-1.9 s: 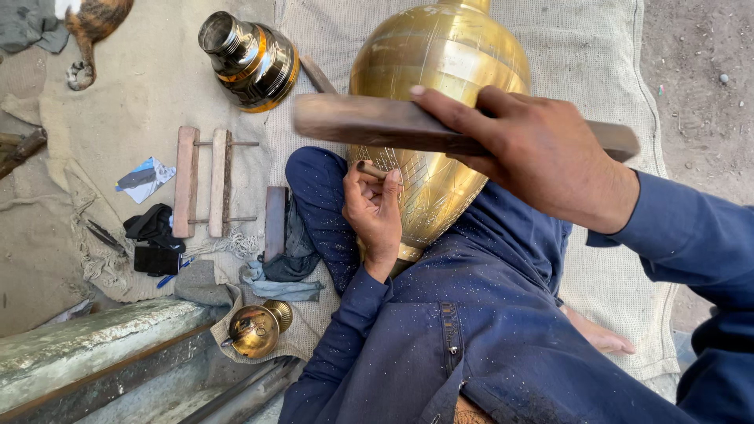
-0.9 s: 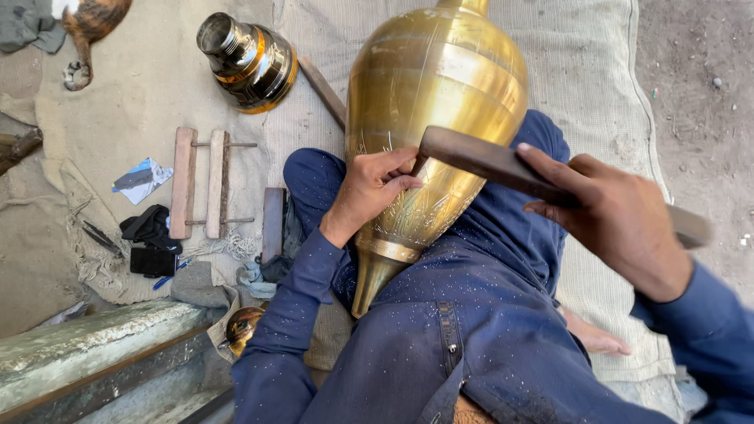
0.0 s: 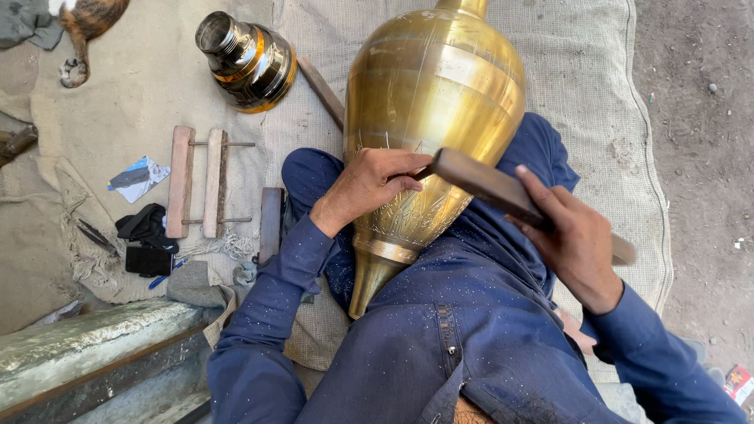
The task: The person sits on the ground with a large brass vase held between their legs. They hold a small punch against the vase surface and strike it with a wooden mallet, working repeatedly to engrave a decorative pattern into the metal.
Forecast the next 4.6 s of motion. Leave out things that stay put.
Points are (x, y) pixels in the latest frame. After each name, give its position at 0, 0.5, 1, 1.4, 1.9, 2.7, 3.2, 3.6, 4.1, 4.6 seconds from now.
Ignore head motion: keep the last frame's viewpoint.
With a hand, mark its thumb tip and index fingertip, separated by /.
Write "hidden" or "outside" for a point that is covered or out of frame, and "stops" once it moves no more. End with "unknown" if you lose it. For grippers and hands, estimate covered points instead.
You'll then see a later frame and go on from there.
dark wooden mallet bar: (533, 206) (534, 171) (523, 117) (560, 137) (557, 183) (541, 163) (538, 136) (494, 99) (564, 137) (549, 163)
small metal punch: (423, 173) (377, 160) (379, 166) (393, 159) (420, 158) (417, 158) (375, 157) (374, 155) (398, 150) (420, 154)
left hand: (421, 188)/(434, 157) (392, 164)/(372, 144) (393, 165)/(373, 156) (407, 167)/(393, 140) (418, 175)/(424, 143) (416, 176)/(418, 142) (391, 159)/(365, 141) (393, 157)/(365, 140) (412, 157)/(401, 133) (419, 169)/(429, 138)
right hand: (511, 222)/(523, 170) (506, 186)/(497, 130) (471, 134)/(406, 103) (501, 145)/(457, 104) (528, 204)/(532, 147) (517, 191)/(546, 132) (501, 146)/(470, 106) (444, 111)/(383, 81) (512, 162)/(484, 109) (529, 189)/(562, 128)

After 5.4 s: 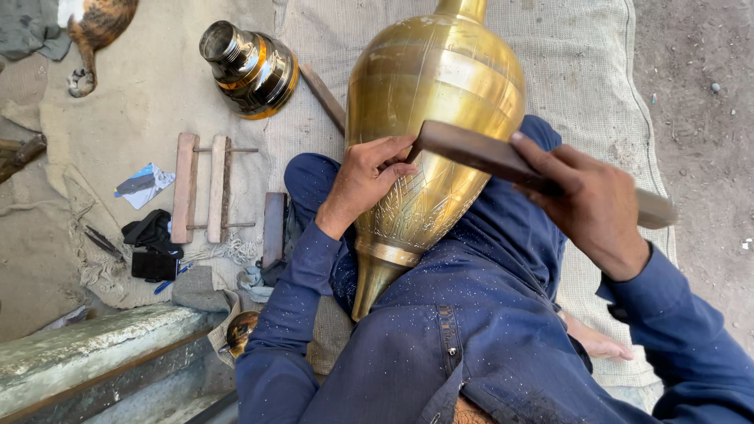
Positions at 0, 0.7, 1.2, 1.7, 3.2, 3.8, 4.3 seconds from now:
dark wooden mallet bar: (547, 173) (540, 165) (496, 164) (544, 173) (541, 181) (511, 147) (572, 173)
small metal punch: (412, 155) (385, 185) (400, 181) (416, 177) (385, 171) (386, 174) (416, 170)
left hand: (415, 170)/(416, 134) (402, 187)/(378, 168) (403, 185)/(390, 185) (426, 188)/(421, 168) (402, 175)/(381, 156) (404, 177)/(383, 160) (426, 178)/(416, 157)
right hand: (521, 194)/(518, 142) (502, 184)/(485, 130) (479, 187)/(409, 155) (519, 210)/(507, 138) (511, 196)/(506, 142) (476, 156)/(420, 121) (528, 199)/(513, 140)

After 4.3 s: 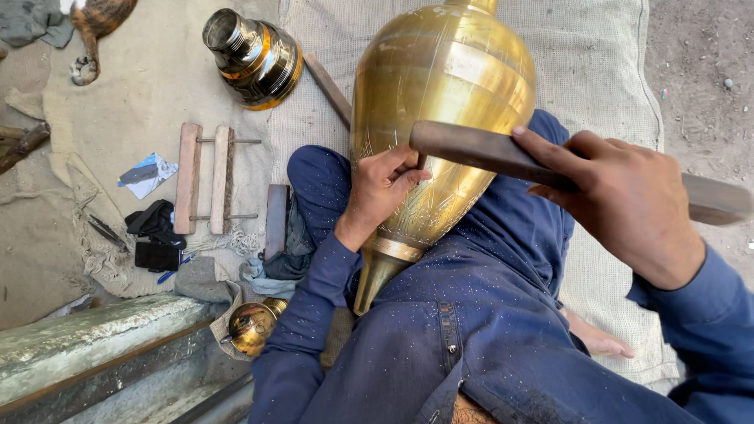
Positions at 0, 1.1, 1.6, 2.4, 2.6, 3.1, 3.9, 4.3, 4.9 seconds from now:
dark wooden mallet bar: (580, 170) (550, 172) (549, 159) (559, 134) (564, 154) (559, 168) (550, 175) (537, 153) (556, 112)
small metal punch: (421, 164) (438, 162) (387, 156) (407, 147) (418, 150) (435, 157) (432, 148) (388, 145) (392, 142)
left hand: (431, 172)/(421, 151) (433, 177)/(444, 148) (405, 161)/(382, 139) (420, 161)/(403, 127) (426, 162)/(416, 132) (430, 169)/(448, 140) (427, 167)/(433, 134) (404, 151)/(380, 127) (408, 150)/(383, 124)
right hand: (534, 195)/(520, 134) (533, 205)/(552, 153) (509, 172)/(493, 124) (512, 158)/(497, 101) (529, 181)/(524, 115) (537, 190)/(583, 141) (525, 205)/(543, 143) (508, 163)/(496, 109) (505, 111)/(438, 72)

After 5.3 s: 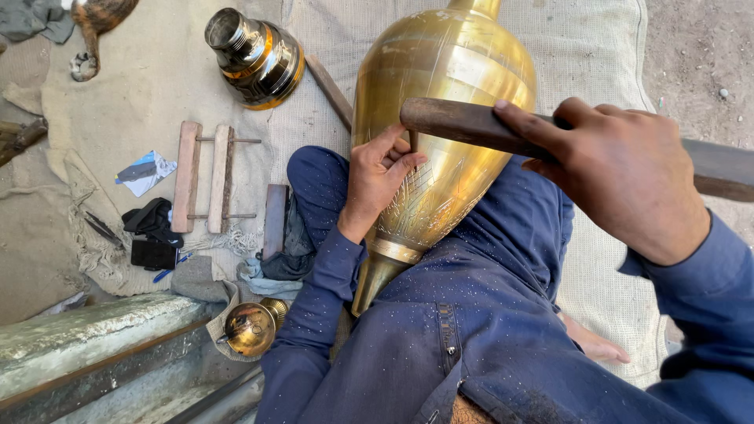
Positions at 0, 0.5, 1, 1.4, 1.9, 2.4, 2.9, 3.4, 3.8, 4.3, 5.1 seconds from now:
dark wooden mallet bar: (580, 145) (550, 184) (546, 181) (554, 196) (520, 160) (549, 160) (561, 190) (578, 198) (568, 179) (557, 179) (573, 154)
small metal punch: (413, 143) (434, 149) (436, 149) (391, 137) (396, 175) (404, 179) (440, 167) (453, 178) (443, 167) (395, 165) (415, 158)
left hand: (424, 157)/(413, 119) (430, 165)/(448, 132) (432, 167)/(446, 135) (405, 146)/(390, 121) (413, 180)/(391, 161) (418, 178)/(405, 170) (440, 183)/(446, 149) (445, 188)/(468, 161) (437, 182)/(451, 150) (411, 169)/(388, 148) (426, 169)/(409, 136)
right hand: (531, 171)/(507, 111) (529, 205)/(547, 151) (524, 206)/(545, 153) (520, 210)/(522, 155) (487, 181)/(471, 123) (497, 182)/(465, 138) (543, 220)/(553, 153) (532, 220)/(553, 207) (529, 215)/(574, 158) (512, 185)/(502, 133) (515, 177)/(500, 118)

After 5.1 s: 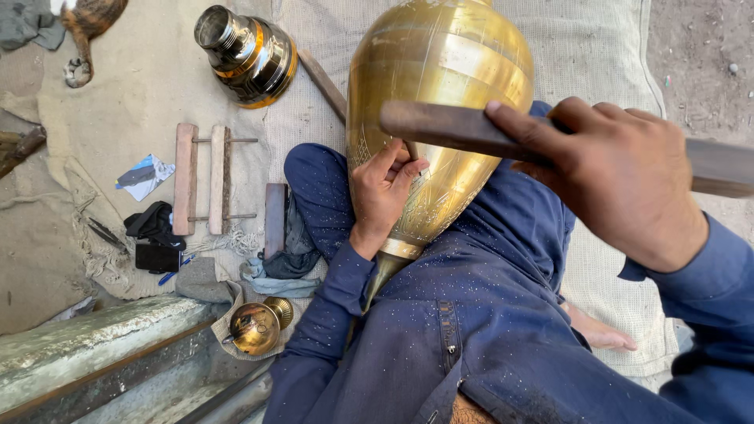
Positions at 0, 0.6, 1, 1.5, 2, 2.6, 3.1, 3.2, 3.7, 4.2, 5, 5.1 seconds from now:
dark wooden mallet bar: (571, 144) (565, 174) (561, 169) (551, 171) (496, 105) (557, 118) (554, 171) (566, 158) (553, 164) (561, 167) (526, 99) (555, 110)
small metal punch: (412, 152) (445, 158) (451, 161) (393, 132) (386, 150) (407, 139) (438, 142) (442, 145) (443, 146) (392, 129) (396, 135) (397, 134)
left hand: (424, 162)/(405, 130) (438, 171)/(460, 141) (444, 174)/(468, 146) (409, 142)/(393, 117) (406, 151)/(378, 135) (421, 152)/(402, 120) (434, 158)/(445, 121) (436, 162)/(453, 126) (438, 163)/(454, 129) (408, 136)/(386, 109) (410, 142)/(390, 122) (413, 142)/(392, 120)
right hand: (513, 169)/(495, 109) (538, 208)/(590, 152) (526, 206)/(577, 152) (524, 191)/(540, 127) (481, 138)/(453, 64) (511, 149)/(480, 75) (532, 204)/(551, 136) (532, 190)/(591, 129) (529, 201)/(564, 146) (521, 179)/(505, 123) (478, 111)/(433, 67) (499, 119)/(453, 73)

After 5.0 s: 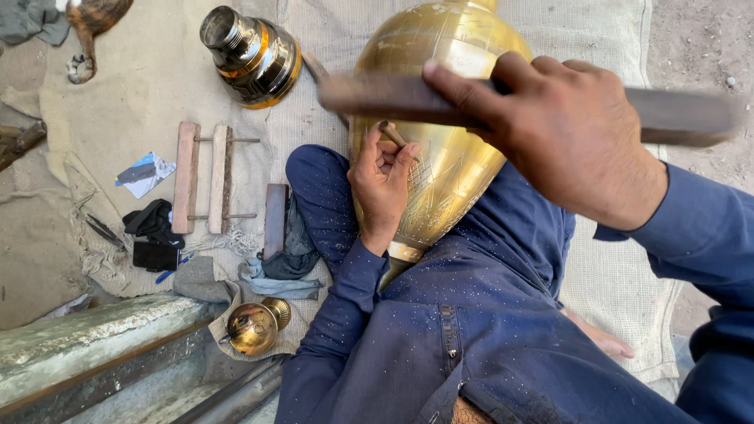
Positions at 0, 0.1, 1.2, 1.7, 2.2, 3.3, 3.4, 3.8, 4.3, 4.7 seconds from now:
dark wooden mallet bar: (530, 106) (559, 118) (585, 158) (567, 188) (514, 196) (570, 155) (571, 190) (565, 171) (576, 169) (598, 186)
small metal punch: (398, 139) (400, 138) (444, 145) (436, 135) (423, 143) (437, 155) (434, 152) (404, 165) (410, 171) (429, 155)
left hand: (413, 146)/(393, 126) (416, 146)/(395, 123) (439, 158)/(459, 127) (430, 157)/(438, 118) (429, 161)/(427, 127) (439, 172)/(443, 135) (439, 171)/(436, 134) (419, 171)/(398, 150) (424, 167)/(412, 161) (436, 169)/(429, 135)
right hand: (483, 117)/(439, 72) (502, 125)/(458, 78) (537, 188)/(573, 147) (534, 209)/(544, 144) (497, 236)/(529, 189) (537, 211)/(563, 153) (553, 213)/(552, 152) (527, 181)/(510, 125) (541, 183)/(502, 132) (569, 213)/(558, 146)

